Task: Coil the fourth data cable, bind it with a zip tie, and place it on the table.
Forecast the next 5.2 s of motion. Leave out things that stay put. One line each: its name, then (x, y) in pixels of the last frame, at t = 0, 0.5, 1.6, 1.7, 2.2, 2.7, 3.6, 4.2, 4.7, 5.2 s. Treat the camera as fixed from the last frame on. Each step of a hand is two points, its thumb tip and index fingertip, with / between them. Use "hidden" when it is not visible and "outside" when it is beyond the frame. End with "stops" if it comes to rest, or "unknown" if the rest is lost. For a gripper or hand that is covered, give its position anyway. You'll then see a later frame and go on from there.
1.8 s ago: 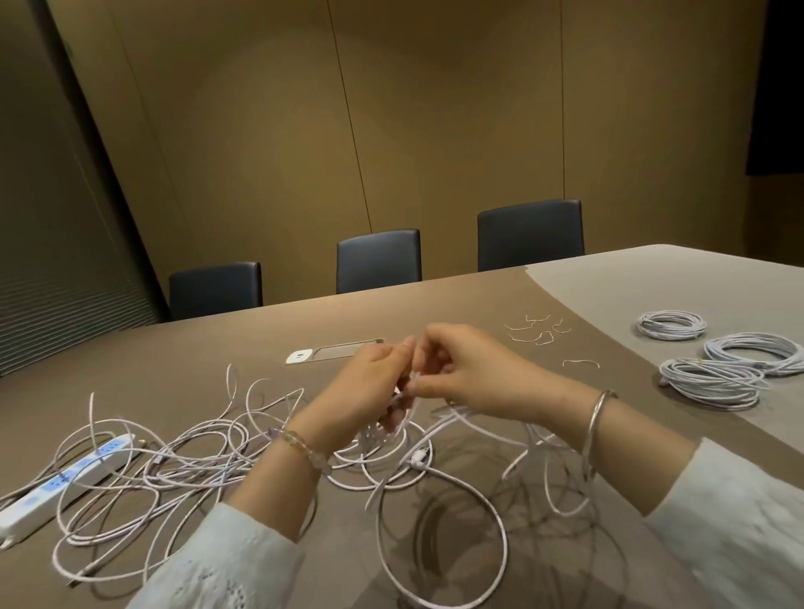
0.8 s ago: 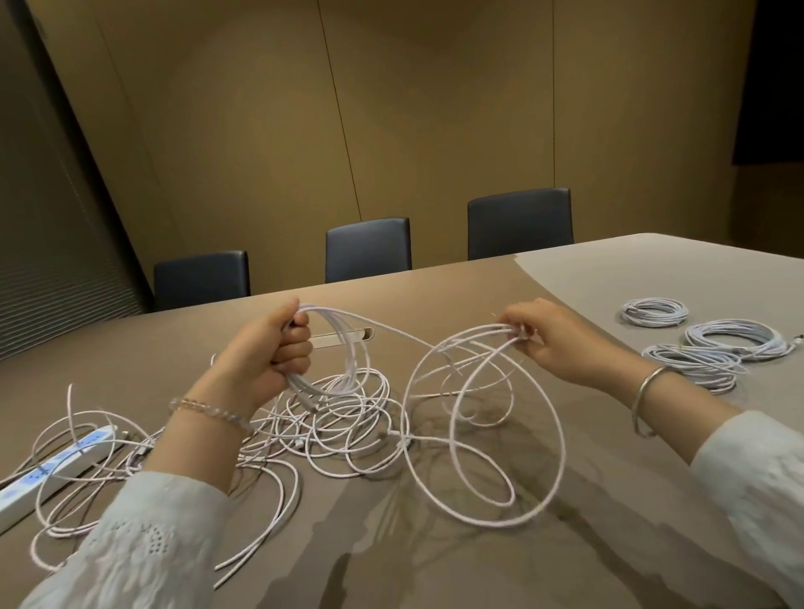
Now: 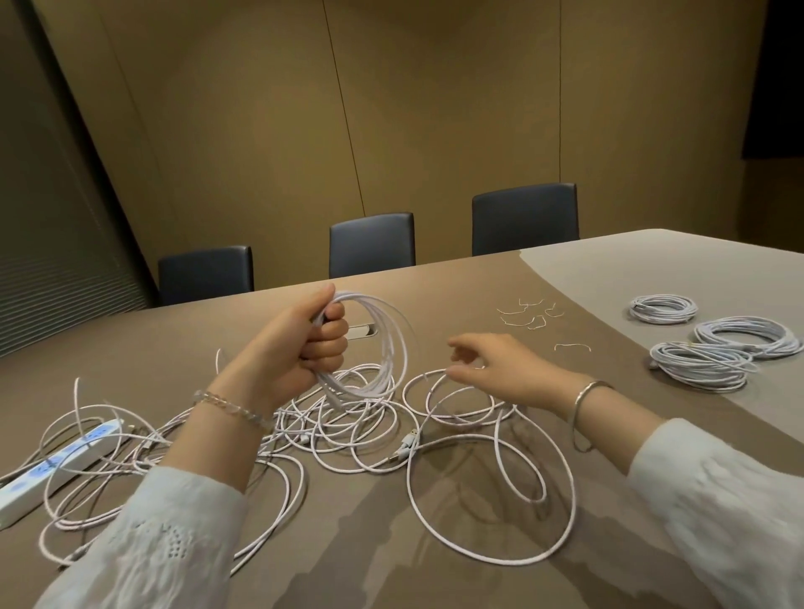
white data cable: (364, 349) (301, 307) (368, 355) (357, 349) (303, 319) (362, 341) (408, 340) (405, 388) (407, 396) (414, 404)
left hand: (335, 284)/(329, 318) (245, 245)/(241, 282) (366, 290)/(359, 325) (347, 282)/(341, 316) (255, 269)/(264, 294) (338, 281)/(343, 315) (436, 307)/(432, 319) (432, 337)/(429, 365) (410, 347)/(429, 371) (420, 337)/(412, 382)
right hand: (447, 368)/(444, 341) (442, 395)/(443, 398) (433, 390)/(433, 354) (454, 386)/(450, 354) (505, 336)/(508, 330) (473, 311)/(471, 309) (456, 343)/(448, 342) (450, 360)/(452, 315) (447, 393)/(416, 333) (421, 370)/(409, 330)

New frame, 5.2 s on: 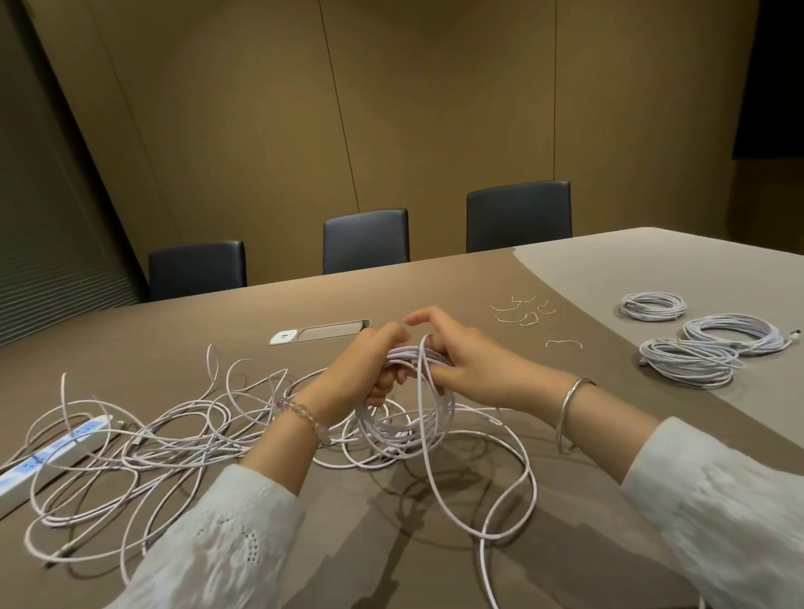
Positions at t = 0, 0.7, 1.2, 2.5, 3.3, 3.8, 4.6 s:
white data cable: (406, 399) (413, 406) (426, 353) (368, 300) (311, 294) (374, 362) (326, 343)
left hand: (412, 333)/(403, 377) (432, 337)/(411, 374) (374, 345)/(394, 357) (346, 242)/(323, 278) (270, 253)/(287, 280) (369, 302)/(363, 321) (316, 292)/(306, 314)
right hand: (412, 365)/(401, 326) (407, 358)/(402, 309) (434, 319)/(424, 321) (414, 355)/(415, 353) (407, 339)/(410, 343) (357, 320)/(368, 293) (418, 304)/(423, 304)

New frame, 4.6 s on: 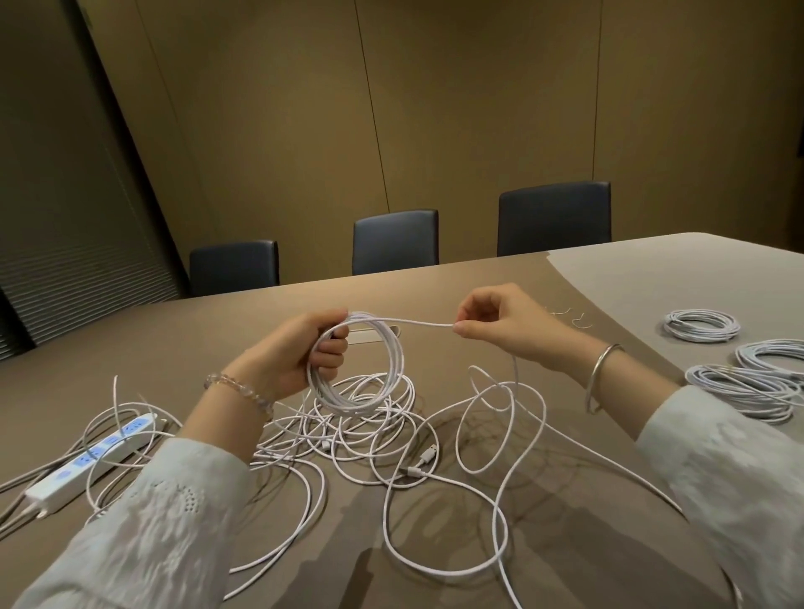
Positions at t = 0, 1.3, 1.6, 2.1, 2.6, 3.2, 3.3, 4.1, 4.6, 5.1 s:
white data cable: (358, 364) (398, 363) (390, 357) (378, 346) (355, 342) (344, 339) (335, 340) (366, 342) (387, 362) (353, 321)
left hand: (348, 311)/(339, 336) (402, 299)/(411, 334) (394, 302)/(387, 330) (373, 291)/(361, 319) (346, 289)/(339, 316) (331, 290)/(324, 315) (324, 289)/(316, 314) (357, 289)/(348, 313) (378, 300)/(364, 327) (331, 255)/(304, 299)
right hand: (450, 327)/(456, 328) (393, 351)/(391, 350) (424, 331)/(433, 319) (470, 333)/(459, 346) (499, 370)/(491, 374) (459, 346)/(456, 363) (489, 358)/(484, 376) (468, 324)/(462, 313) (385, 303)/(394, 331) (416, 330)/(405, 369)

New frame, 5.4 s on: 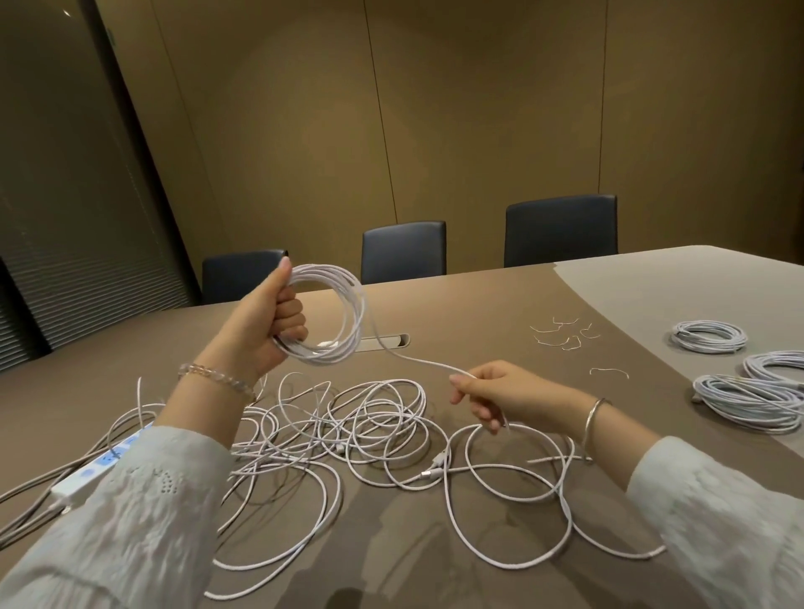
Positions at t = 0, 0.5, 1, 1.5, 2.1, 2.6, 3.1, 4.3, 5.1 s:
white data cable: (320, 315) (340, 336) (403, 377) (395, 375) (345, 321) (379, 370) (382, 368) (405, 378) (337, 338)
left hand: (288, 259)/(276, 299) (330, 284)/(323, 321) (408, 318)/(409, 347) (386, 313)/(389, 347) (312, 273)/(312, 298) (381, 316)/(366, 342) (383, 316)/(360, 349) (411, 323)/(409, 350) (310, 286)/(300, 321)
right hand: (446, 376)/(452, 404) (442, 342)/(443, 350) (418, 327)/(429, 321) (424, 350)/(418, 335) (459, 408)/(454, 421) (450, 335)/(438, 332) (462, 324)/(455, 321) (421, 380)/(417, 362) (477, 363)/(490, 389)

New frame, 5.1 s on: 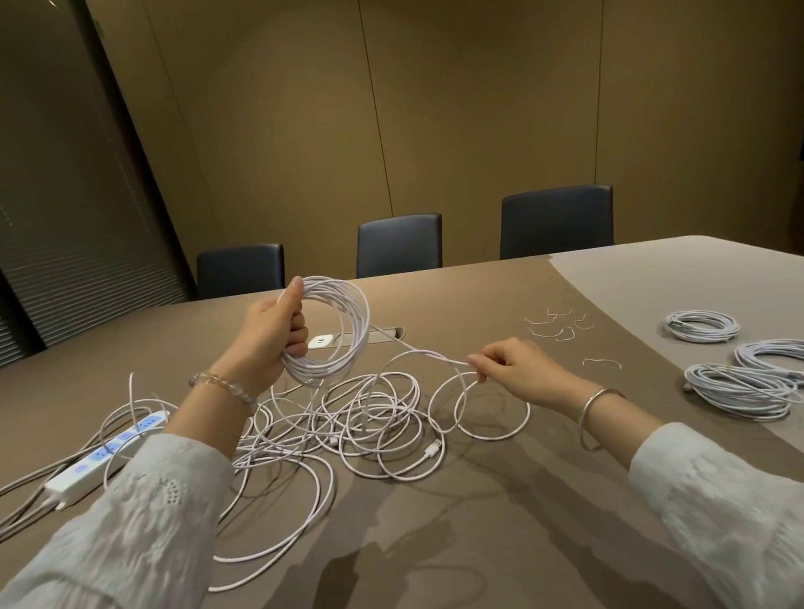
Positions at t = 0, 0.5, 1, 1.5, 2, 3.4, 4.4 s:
white data cable: (327, 330) (344, 323) (338, 324) (331, 314) (337, 359) (309, 315) (384, 379)
left hand: (299, 279)/(290, 313) (318, 271)/(308, 307) (314, 272)/(303, 309) (304, 256)/(295, 295) (344, 306)/(346, 331) (261, 275)/(275, 301) (369, 317)/(363, 346)
right hand: (468, 355)/(481, 380) (451, 363)/(450, 373) (509, 384)/(528, 371) (411, 433)/(411, 431) (363, 373)/(361, 370) (446, 416)/(457, 409) (438, 335)/(448, 350)

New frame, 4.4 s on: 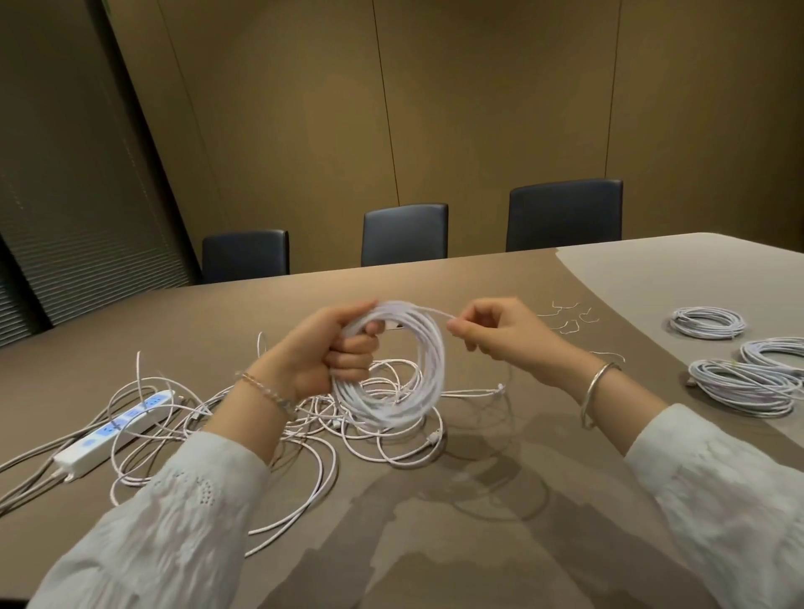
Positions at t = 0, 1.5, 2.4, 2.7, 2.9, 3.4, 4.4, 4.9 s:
white data cable: (389, 363) (398, 412) (356, 312) (357, 323) (368, 328) (434, 330) (521, 387) (637, 394)
left hand: (377, 300)/(370, 329) (418, 335)/(401, 373) (313, 272)/(322, 293) (318, 282)/(333, 306) (334, 284)/(344, 310) (408, 293)/(422, 326) (520, 323)/(520, 342) (676, 321)/(648, 363)
right hand: (445, 321)/(454, 336) (426, 352)/(432, 339) (444, 384)/(430, 371) (433, 409)/(437, 391) (411, 398)/(420, 397) (395, 380)/(413, 390) (537, 347)/(548, 328) (658, 347)/(681, 348)

